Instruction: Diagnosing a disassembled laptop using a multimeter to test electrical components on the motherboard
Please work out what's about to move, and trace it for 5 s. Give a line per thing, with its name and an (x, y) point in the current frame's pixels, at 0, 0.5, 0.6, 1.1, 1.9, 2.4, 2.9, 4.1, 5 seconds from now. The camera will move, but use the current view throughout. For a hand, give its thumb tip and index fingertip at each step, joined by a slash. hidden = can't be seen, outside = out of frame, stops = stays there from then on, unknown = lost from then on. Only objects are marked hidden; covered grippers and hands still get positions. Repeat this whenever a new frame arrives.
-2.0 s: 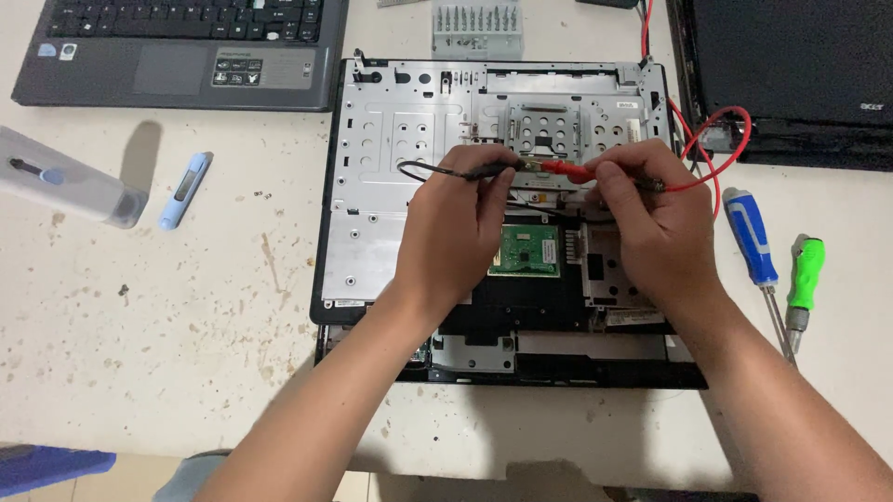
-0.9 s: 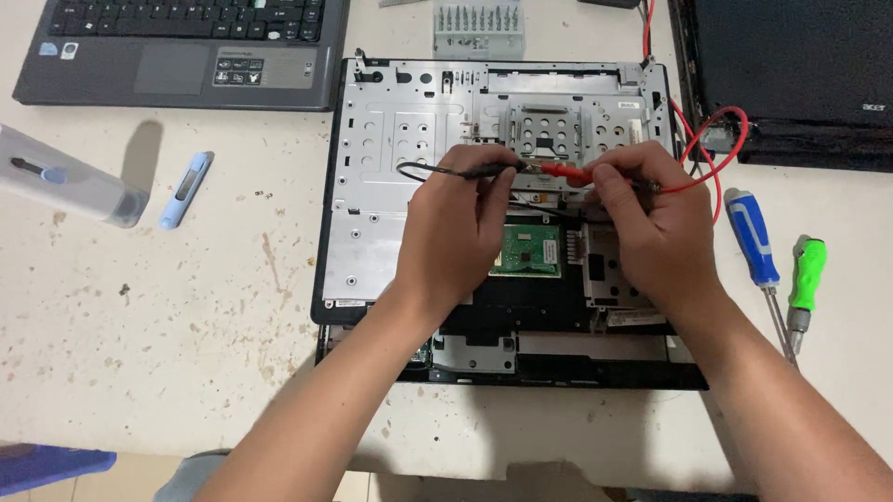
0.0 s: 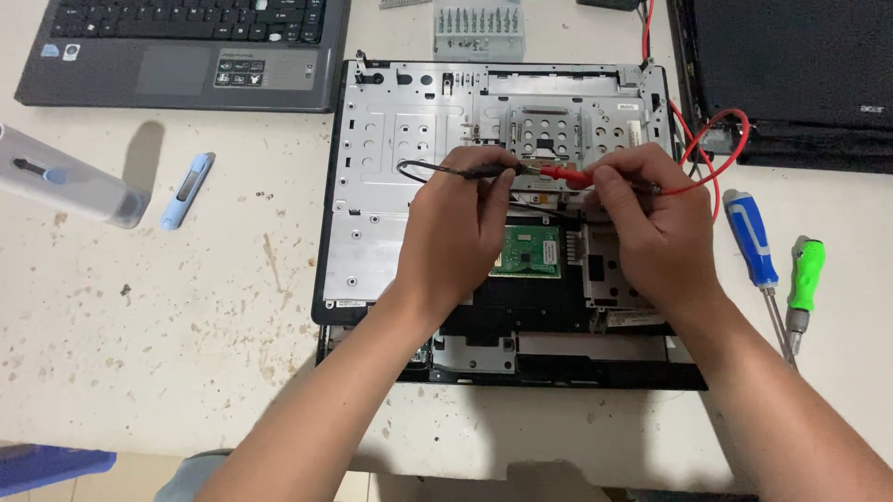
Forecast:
red multimeter probe: (585, 177) (585, 177) (584, 178) (585, 178) (585, 176) (585, 177) (584, 177) (585, 180) (640, 159)
black multimeter probe: (488, 172) (489, 170) (488, 171) (488, 171) (488, 169) (488, 172) (488, 172) (488, 173) (511, 178)
left hand: (504, 172)/(510, 163) (505, 172)/(511, 164) (507, 172)/(513, 164) (506, 170)/(512, 161) (507, 172)/(513, 164) (507, 172)/(513, 162) (503, 173)/(512, 164) (504, 176)/(510, 167) (523, 184)/(532, 163)
right hand: (599, 171)/(589, 174) (600, 168)/(589, 173) (601, 167)/(590, 172) (601, 169)/(588, 172) (603, 166)/(589, 173) (601, 169)/(589, 175) (603, 167)/(589, 174) (600, 168)/(588, 176) (636, 149)/(637, 150)

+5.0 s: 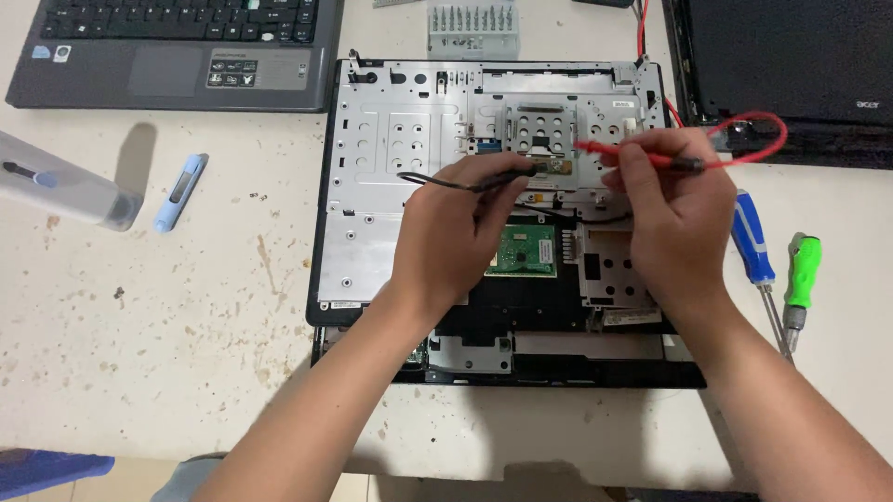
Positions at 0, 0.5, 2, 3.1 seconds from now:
right hand: (631, 146)/(632, 147) (631, 146)/(626, 153) (619, 148)/(616, 160) (622, 149)/(616, 155)

